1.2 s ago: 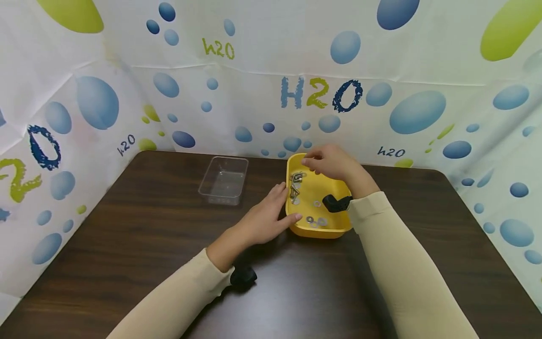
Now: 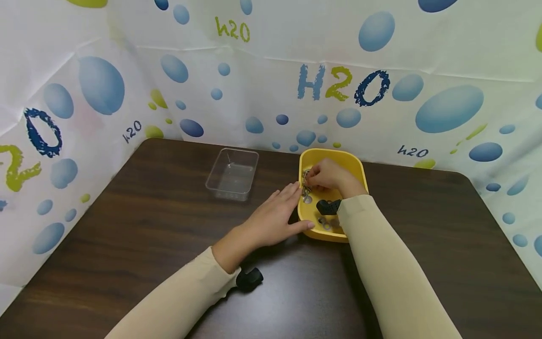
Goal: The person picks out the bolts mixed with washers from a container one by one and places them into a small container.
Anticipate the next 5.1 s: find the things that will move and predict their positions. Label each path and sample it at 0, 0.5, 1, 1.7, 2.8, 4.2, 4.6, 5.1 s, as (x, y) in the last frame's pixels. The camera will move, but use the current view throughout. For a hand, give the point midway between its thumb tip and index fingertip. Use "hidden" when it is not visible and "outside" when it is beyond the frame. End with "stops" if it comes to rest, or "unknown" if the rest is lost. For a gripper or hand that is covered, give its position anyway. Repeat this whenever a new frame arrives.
silver metal bolt: hidden hidden hidden hidden (306, 179) (296, 156) (267, 152) (234, 160)
right hand: (300, 185) (299, 186) (299, 186) (302, 188) (300, 181) (290, 157) (261, 154) (229, 162)

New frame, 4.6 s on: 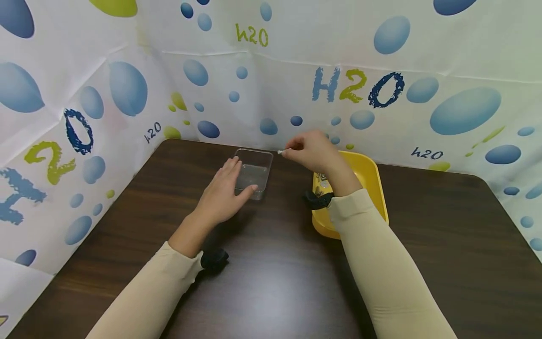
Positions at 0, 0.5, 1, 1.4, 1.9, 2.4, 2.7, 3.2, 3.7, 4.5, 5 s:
silver metal bolt: (282, 152) (251, 160) (242, 171) (242, 175) (240, 182) hidden hidden hidden (241, 174) stops
left hand: (243, 174) (233, 174) (230, 173) stops
right hand: (277, 153) (246, 161) (237, 171) (236, 176) (235, 183) (234, 186) (234, 187) (232, 187) (232, 186) (233, 177) (254, 156)

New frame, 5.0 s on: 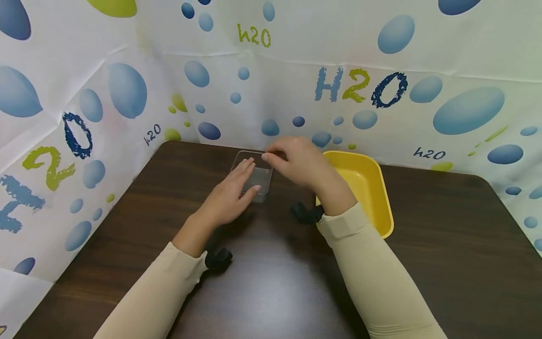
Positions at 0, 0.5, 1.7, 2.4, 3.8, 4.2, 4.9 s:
silver metal bolt: hidden hidden hidden (327, 176) (325, 174) (326, 171) (322, 150)
left hand: (251, 175) (290, 185) (317, 206) unknown
right hand: (258, 158) (306, 153) (324, 179) (322, 185) (321, 176) (322, 170) (315, 152)

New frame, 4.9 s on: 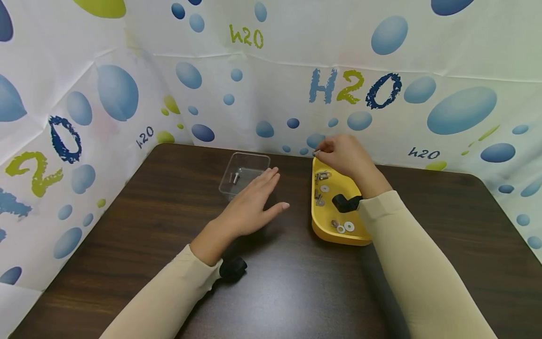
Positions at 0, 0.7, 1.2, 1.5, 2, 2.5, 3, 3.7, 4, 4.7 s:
silver metal bolt: (317, 152) (267, 157) (247, 178) (242, 186) (236, 190) hidden hidden hidden hidden hidden
left hand: (277, 189) (231, 172) (225, 178) (225, 177) (222, 176) (223, 175) (224, 173) (224, 173) (224, 173) (241, 170)
right hand: (310, 153) (260, 159) (239, 178) (233, 185) (230, 191) (228, 190) (228, 189) (230, 190) (234, 184) (267, 160)

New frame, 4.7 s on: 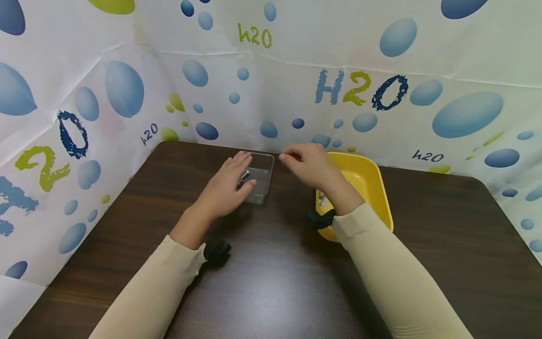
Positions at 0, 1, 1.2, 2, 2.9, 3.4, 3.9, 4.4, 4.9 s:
silver metal bolt: hidden hidden hidden hidden hidden (328, 179) (333, 174) (328, 169) (325, 151)
left hand: (247, 169) (319, 202) stops
right hand: (273, 159) (324, 165) (323, 166) (322, 177) (324, 187) (323, 178) (323, 175) (321, 170) (316, 154)

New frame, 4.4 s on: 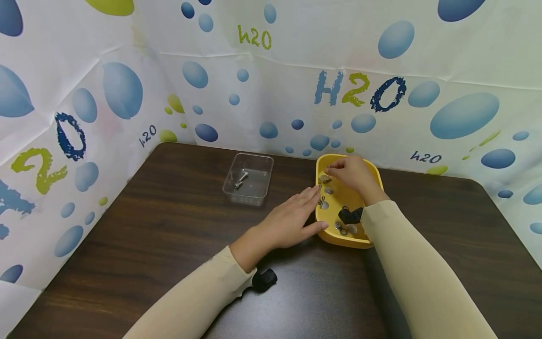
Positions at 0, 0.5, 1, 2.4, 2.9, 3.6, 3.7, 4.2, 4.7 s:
silver metal bolt: (328, 170) (324, 152) (298, 145) (246, 187) hidden hidden hidden (252, 171) (252, 171)
right hand: (320, 171) (316, 155) (287, 152) (238, 193) stops

